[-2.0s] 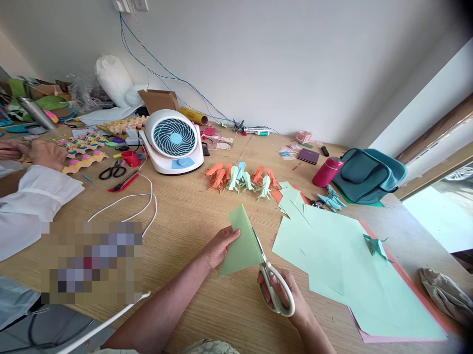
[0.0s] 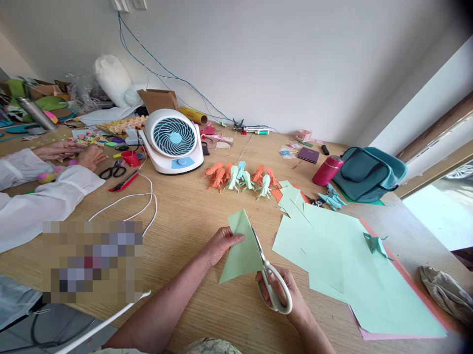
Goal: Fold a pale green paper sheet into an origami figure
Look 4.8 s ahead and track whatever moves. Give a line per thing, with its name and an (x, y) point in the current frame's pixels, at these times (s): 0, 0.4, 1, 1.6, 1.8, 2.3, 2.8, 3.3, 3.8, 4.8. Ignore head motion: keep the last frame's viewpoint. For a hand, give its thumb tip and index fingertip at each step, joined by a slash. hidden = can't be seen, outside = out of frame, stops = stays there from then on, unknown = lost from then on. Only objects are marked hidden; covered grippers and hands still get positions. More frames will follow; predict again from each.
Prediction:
white-handled scissors: (266, 266) (266, 265) (266, 266) (265, 265) (266, 265) (264, 268) (278, 253) (283, 249) (287, 248) (277, 251)
pale green folded paper triangle: (243, 250) (243, 250) (243, 250) (242, 250) (242, 251) (242, 245) (232, 227) (224, 228) (255, 224) (240, 225)
left hand: (246, 237)/(250, 238) (246, 236)/(250, 237) (246, 236)/(251, 236) (246, 237)/(250, 237) (246, 237)/(250, 237) (242, 232)/(245, 233) (231, 224)/(230, 222) (252, 250)/(260, 253) (246, 229)/(241, 221) (256, 244)/(253, 247)
right hand: (268, 273)/(258, 284) (270, 273)/(258, 284) (269, 272)/(258, 286) (268, 272)/(258, 285) (268, 272)/(259, 286) (266, 273)/(256, 284) (277, 261)/(266, 262) (269, 262)/(271, 253) (271, 260)/(275, 256) (262, 265)/(269, 256)

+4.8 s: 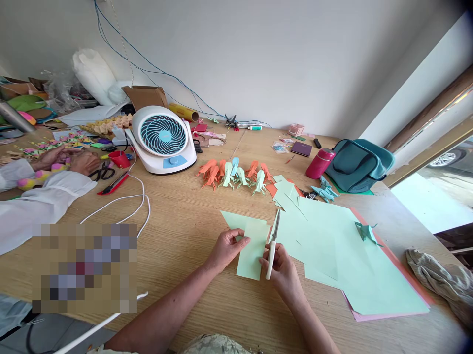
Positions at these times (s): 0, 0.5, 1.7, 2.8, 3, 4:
white-handled scissors: (273, 245) (269, 254) (256, 265) stops
pale green folded paper triangle: (236, 221) (214, 216) (212, 213) (208, 212) (205, 211) (226, 202)
pale green paper strip: (252, 250) (233, 226) (233, 224) (227, 220) (226, 217) (222, 217)
left hand: (252, 239)/(250, 242) (224, 215)/(225, 215) (230, 219)/(229, 216) stops
right hand: (259, 259)/(265, 250) (274, 264)/(258, 269) (266, 271)/(250, 286) (264, 273)/(251, 284) stops

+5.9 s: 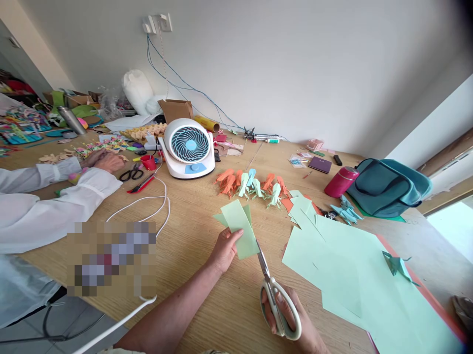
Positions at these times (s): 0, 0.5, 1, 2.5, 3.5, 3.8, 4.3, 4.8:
white-handled scissors: (270, 282) (269, 281) (270, 281) (270, 279) (295, 265) (305, 261) stops
pale green folded paper triangle: (246, 212) (247, 215) (243, 213) (249, 215) (251, 219) (252, 221) (257, 223) (250, 228)
pale green paper strip: (239, 228) (241, 230) (242, 233) (245, 236) (243, 232) (243, 235) (257, 248) (272, 259)
left hand: (243, 230)/(245, 229) (245, 231)/(247, 230) (245, 231)/(247, 229) (249, 236)/(250, 236) (244, 232)/(247, 230) (246, 235)/(247, 234) (261, 249)/(260, 256) (262, 250)/(264, 255)
right hand: (275, 291)/(263, 306) (275, 290)/(263, 304) (276, 290)/(264, 304) (280, 287)/(262, 302) (290, 274)/(292, 277) (304, 270)/(309, 265) (280, 274)/(279, 272) (281, 268)/(279, 279)

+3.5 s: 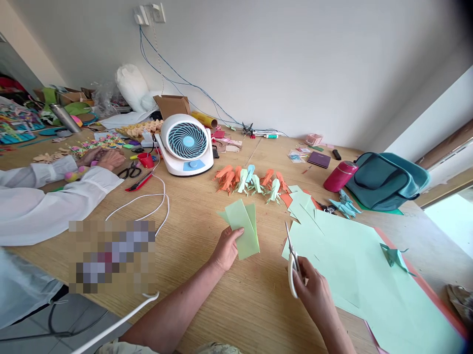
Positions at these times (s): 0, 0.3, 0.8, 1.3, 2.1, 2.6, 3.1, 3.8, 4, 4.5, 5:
white-handled scissors: (294, 259) (305, 255) (305, 256) (305, 256) (305, 256) (305, 256) (305, 256) (305, 256) (304, 255) (285, 258) (281, 259)
pale green folded paper triangle: (251, 214) (251, 217) (257, 219) (250, 223) (239, 217) (253, 220) (252, 227) (236, 221) (235, 222) (233, 217) (230, 219)
pale green paper strip: (242, 228) (242, 231) (257, 243) (272, 254) (303, 210) stops
left hand: (244, 228)/(247, 226) (245, 231)/(247, 230) (261, 244)/(260, 251) (262, 245)/(264, 249) (252, 232)/(252, 233) (256, 238)/(245, 237) (262, 244)/(261, 255) (250, 229)/(257, 243) (249, 227)/(255, 242) (248, 225)/(255, 238) (257, 236)/(260, 234)
right hand: (289, 268)/(291, 270) (303, 264)/(308, 259) (280, 268)/(278, 266) (280, 262)/(278, 273) (312, 225)/(313, 223) (271, 248)/(271, 261) (270, 252)/(270, 265) (309, 265)/(312, 263) (309, 266)/(313, 265) (286, 271)/(287, 265) (283, 271)/(286, 261)

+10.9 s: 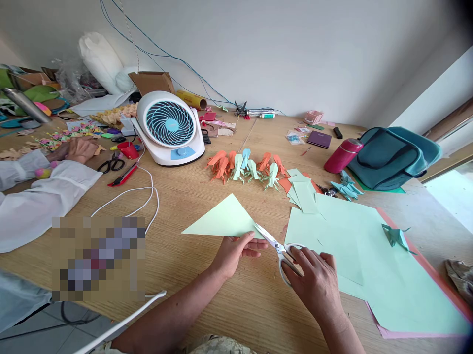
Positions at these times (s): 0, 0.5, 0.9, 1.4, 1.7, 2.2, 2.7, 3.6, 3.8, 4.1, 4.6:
white-handled scissors: (281, 250) (281, 249) (281, 250) (287, 246) (288, 246) (291, 244) (311, 242) (317, 243) stops
pale green folded paper triangle: (228, 219) (228, 220) (229, 220) (228, 220) (228, 220) (228, 218) (221, 256) (244, 278) (253, 282) (262, 277) (234, 241)
left hand: (257, 232)/(260, 236) (258, 232)/(261, 236) (258, 233)/(260, 236) (258, 232)/(261, 239) (257, 232)/(260, 239) (256, 232)/(260, 238) (259, 240)/(262, 241) (264, 250)/(270, 244) (266, 250)/(272, 239) (261, 233)/(265, 236) (234, 210)/(236, 218)
right hand: (289, 258)/(288, 255) (287, 259)/(288, 255) (289, 258)/(288, 255) (291, 255)/(292, 253) (290, 256)/(292, 253) (292, 254)/(295, 253) (311, 249)/(317, 243) (289, 254)/(282, 248) (271, 264)/(264, 266) (276, 261)/(271, 266) (276, 277)/(269, 284)

